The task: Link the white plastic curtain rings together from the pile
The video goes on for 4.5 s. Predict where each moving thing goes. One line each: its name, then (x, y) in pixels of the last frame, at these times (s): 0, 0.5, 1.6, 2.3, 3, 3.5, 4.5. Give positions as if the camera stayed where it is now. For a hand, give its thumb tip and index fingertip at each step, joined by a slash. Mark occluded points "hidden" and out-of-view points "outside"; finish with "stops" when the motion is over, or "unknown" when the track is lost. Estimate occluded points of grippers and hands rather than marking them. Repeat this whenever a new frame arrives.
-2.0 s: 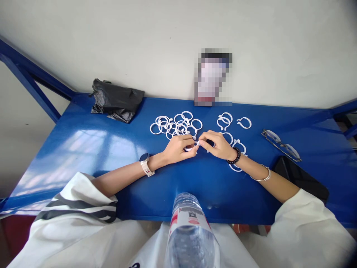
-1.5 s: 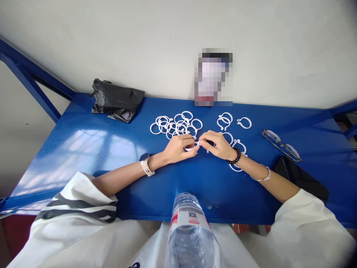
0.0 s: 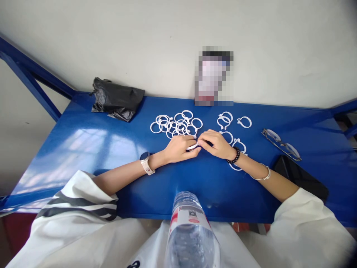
right hand: (197, 141)/(200, 146) (200, 138)/(201, 144) (202, 137)/(204, 146) (202, 138)/(204, 146) (203, 134)/(204, 140) (201, 137)/(201, 143) (202, 138)/(201, 144)

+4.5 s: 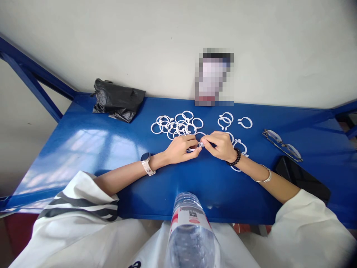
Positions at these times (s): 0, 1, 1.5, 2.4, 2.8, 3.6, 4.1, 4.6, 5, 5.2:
white plastic curtain ring: (194, 147) (190, 142) (189, 142) hidden hidden hidden hidden (190, 140) (190, 140) hidden
left hand: (201, 147)/(194, 152) (196, 141)/(192, 143) (194, 141)/(192, 143) (195, 138)/(196, 140) (200, 144)/(196, 143) (197, 141)/(194, 142) (197, 138)/(195, 138) stops
right hand: (203, 139)/(202, 145) (206, 137)/(205, 144) (206, 137)/(205, 144) (207, 138)/(204, 144) (203, 139)/(201, 143) (200, 142)/(196, 139) (199, 139)/(194, 134) (198, 141)/(195, 130) (199, 140)/(198, 130) (198, 141)/(199, 130)

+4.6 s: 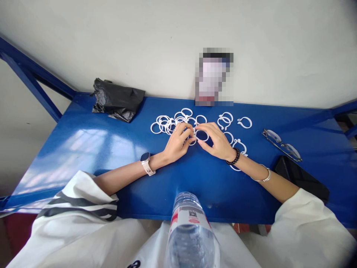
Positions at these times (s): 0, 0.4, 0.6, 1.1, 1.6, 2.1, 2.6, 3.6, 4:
right hand: (198, 140)/(195, 130) (198, 140)/(197, 129) (197, 141)/(199, 130) (198, 142)/(197, 132) (202, 136)/(197, 133) (202, 136)/(197, 136) (199, 140)/(197, 136) (198, 143)/(195, 134) (198, 143)/(197, 138)

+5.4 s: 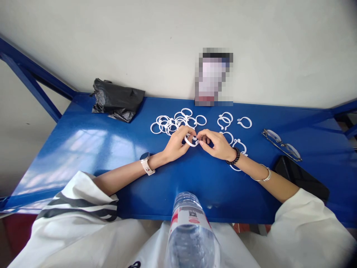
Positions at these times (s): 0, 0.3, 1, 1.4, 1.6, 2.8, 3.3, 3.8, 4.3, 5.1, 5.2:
left hand: (193, 136)/(195, 137) (193, 136)/(195, 138) (196, 144)/(196, 136) (198, 143)/(197, 136) (198, 143)/(197, 137) (200, 147)/(198, 144) (198, 143)/(197, 139) (197, 143)/(194, 140) stops
right hand: (200, 142)/(197, 140) (198, 143)/(197, 139) (199, 140)/(198, 140) (198, 140)/(198, 140) (198, 140)/(198, 139) (199, 141)/(203, 145) (198, 141)/(198, 143) stops

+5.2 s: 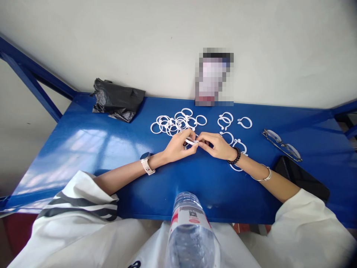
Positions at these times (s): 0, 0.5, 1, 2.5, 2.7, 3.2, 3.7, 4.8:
white plastic curtain ring: (224, 121) hidden hidden (212, 133) (212, 133) (207, 138) (207, 138) (205, 131)
white plastic curtain ring: (228, 118) (228, 118) (228, 118) (220, 124) (219, 125) (216, 127) (216, 128) (211, 132)
left hand: (198, 144)/(193, 141) (194, 137)/(192, 137) (193, 139)/(193, 139) (194, 141)/(194, 140) (193, 141)/(195, 140) (197, 145)/(197, 144) (197, 145)/(197, 144) (191, 139)/(194, 137)
right hand: (198, 143)/(196, 144) (209, 127)/(205, 120) (205, 131)/(204, 121) (208, 131)/(199, 130) (208, 131)/(199, 131) (204, 135)/(195, 136) (204, 136)/(193, 135) (204, 134)/(198, 129)

